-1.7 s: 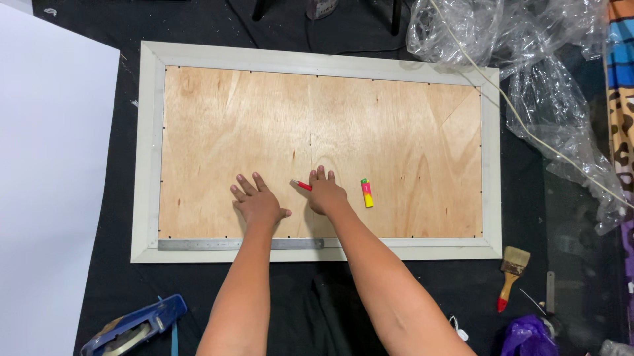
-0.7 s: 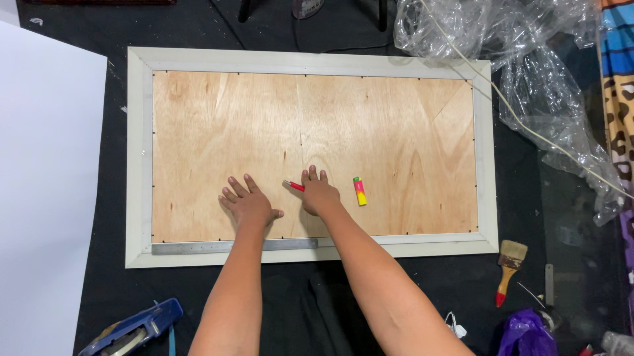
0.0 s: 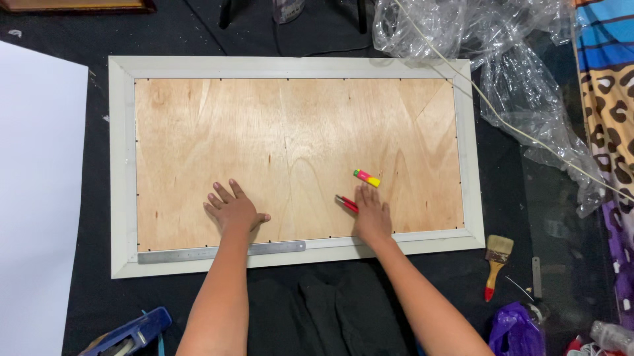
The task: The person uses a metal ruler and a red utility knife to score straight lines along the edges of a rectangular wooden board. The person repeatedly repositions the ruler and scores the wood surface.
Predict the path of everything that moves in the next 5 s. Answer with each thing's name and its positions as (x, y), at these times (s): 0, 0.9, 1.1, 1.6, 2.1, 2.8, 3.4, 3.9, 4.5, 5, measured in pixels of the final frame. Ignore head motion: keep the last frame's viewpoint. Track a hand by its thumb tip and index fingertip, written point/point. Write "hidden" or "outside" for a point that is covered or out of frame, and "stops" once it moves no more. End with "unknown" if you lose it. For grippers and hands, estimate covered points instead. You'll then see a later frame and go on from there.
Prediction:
red utility knife: (351, 206) (414, 207) (412, 202) (409, 201) (410, 206) (329, 178) (274, 108) (278, 205) (264, 161) (267, 165)
long metal ruler: (222, 252) (222, 252) (222, 252) (207, 251) stops
left hand: (268, 217)/(228, 179) (270, 217)/(229, 180) (253, 217)/(208, 190) (192, 251)/(126, 253) stops
right hand: (363, 220)/(361, 186) (415, 220)/(419, 191) (413, 219)/(417, 189) (409, 211)/(409, 187) (410, 215)/(409, 189) (327, 186)/(326, 162) (261, 123)/(285, 116) (264, 211)/(286, 191) (276, 175)/(269, 151) (275, 172)/(271, 150)

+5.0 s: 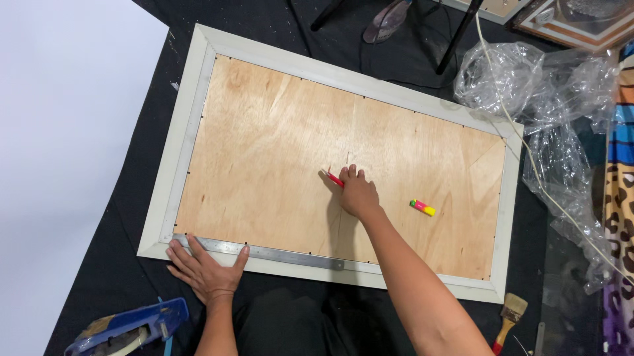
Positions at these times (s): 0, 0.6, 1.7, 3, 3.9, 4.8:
red utility knife: (338, 181) (336, 183) (338, 186) (299, 267) stops
long metal ruler: (259, 252) (258, 255) (260, 257) (246, 257) stops
left hand: (248, 249)/(186, 235) (248, 252)/(182, 240) (247, 257)/(178, 247) (236, 253)/(182, 246) (240, 251)/(183, 247) (245, 256)/(188, 244)
right hand: (346, 190)/(345, 167) (345, 192)/(345, 170) (342, 195)/(344, 172) (297, 273)/(293, 256) stops

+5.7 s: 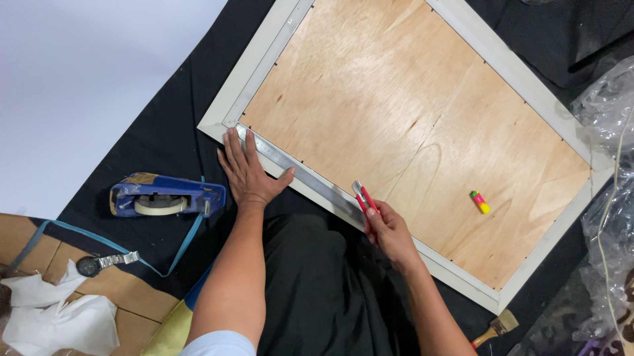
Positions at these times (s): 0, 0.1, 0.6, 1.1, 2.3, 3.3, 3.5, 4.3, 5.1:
red utility knife: (368, 208) (367, 210) (379, 210) (377, 234) (361, 241) (361, 239) (367, 235) (365, 195) (364, 195)
right hand: (368, 209)/(360, 202) (364, 224)/(362, 200) (384, 211)/(377, 206) (366, 231)/(376, 216) (356, 248)/(374, 220) (356, 247)/(375, 220) (356, 235)/(374, 216) (342, 185)/(338, 180) (340, 183)/(336, 179)

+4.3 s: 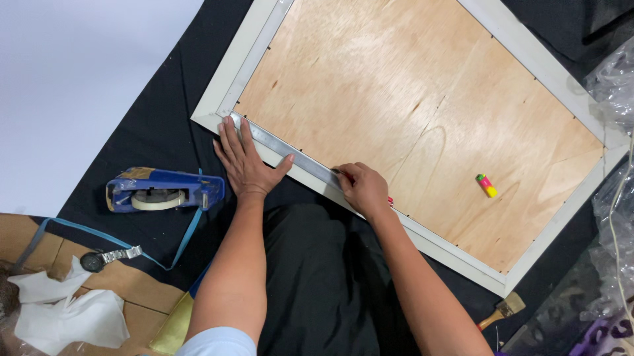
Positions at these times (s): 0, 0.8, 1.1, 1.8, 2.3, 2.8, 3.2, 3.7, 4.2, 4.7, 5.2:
red utility knife: (364, 186) (363, 186) (356, 181) (356, 182) (355, 183) stops
right hand: (339, 176)/(336, 170) (338, 174)/(334, 170) (330, 169)/(326, 164) (330, 171)/(328, 166) (329, 172)/(327, 166) stops

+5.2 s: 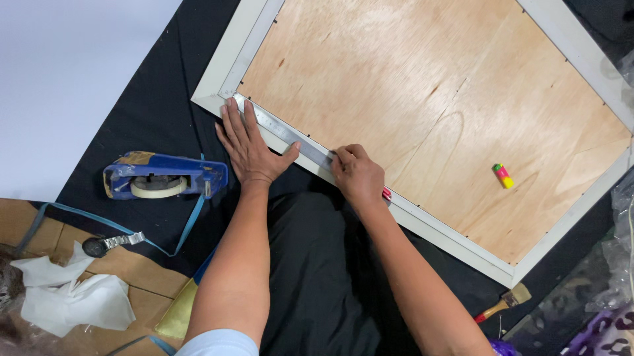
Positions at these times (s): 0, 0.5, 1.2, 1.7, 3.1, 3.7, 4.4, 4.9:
red utility knife: (362, 175) (366, 181) (423, 221) (434, 242) (427, 240) (434, 243) (437, 230) (430, 226)
long metal ruler: (299, 140) (297, 141) (372, 193) (398, 213) (384, 203) (386, 204) (382, 202) (380, 203)
left hand: (302, 143)/(244, 101) (301, 142)/(243, 101) (311, 164)/(299, 141) (357, 224)/(346, 176) (353, 211)/(339, 167) (370, 195)/(332, 168) stops
right hand: (335, 157)/(337, 153) (341, 160)/(348, 152) (403, 209)/(406, 205) (417, 222)/(421, 220) (409, 225)/(414, 216) (416, 228)/(421, 222) (412, 214)/(410, 211) (404, 213)/(401, 208)

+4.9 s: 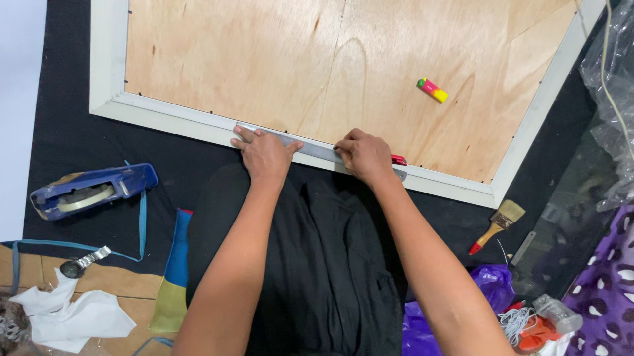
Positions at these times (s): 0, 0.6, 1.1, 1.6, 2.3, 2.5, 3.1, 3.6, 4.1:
red utility knife: (372, 155) (369, 160) (369, 159) (367, 161) (361, 168) (361, 167) (354, 166) (355, 164) (389, 182)
long metal ruler: (319, 149) (318, 150) (318, 152) (319, 153) (312, 149) (309, 147) (306, 148) (307, 149) (345, 164)
left hand: (301, 146)/(251, 130) (301, 147)/(251, 131) (300, 147)/(252, 132) (301, 148)/(253, 133) (290, 144)/(249, 130) (288, 144)/(249, 130) (280, 145)/(246, 128) (272, 150)/(248, 129) (299, 178)/(281, 141)
right hand: (340, 151)/(338, 147) (338, 149)/(337, 147) (339, 147)/(338, 145) (339, 144)/(340, 142) (329, 155)/(334, 148) (325, 161)/(337, 149) (325, 161)/(332, 150) (329, 160)/(336, 151) (353, 176)/(368, 164)

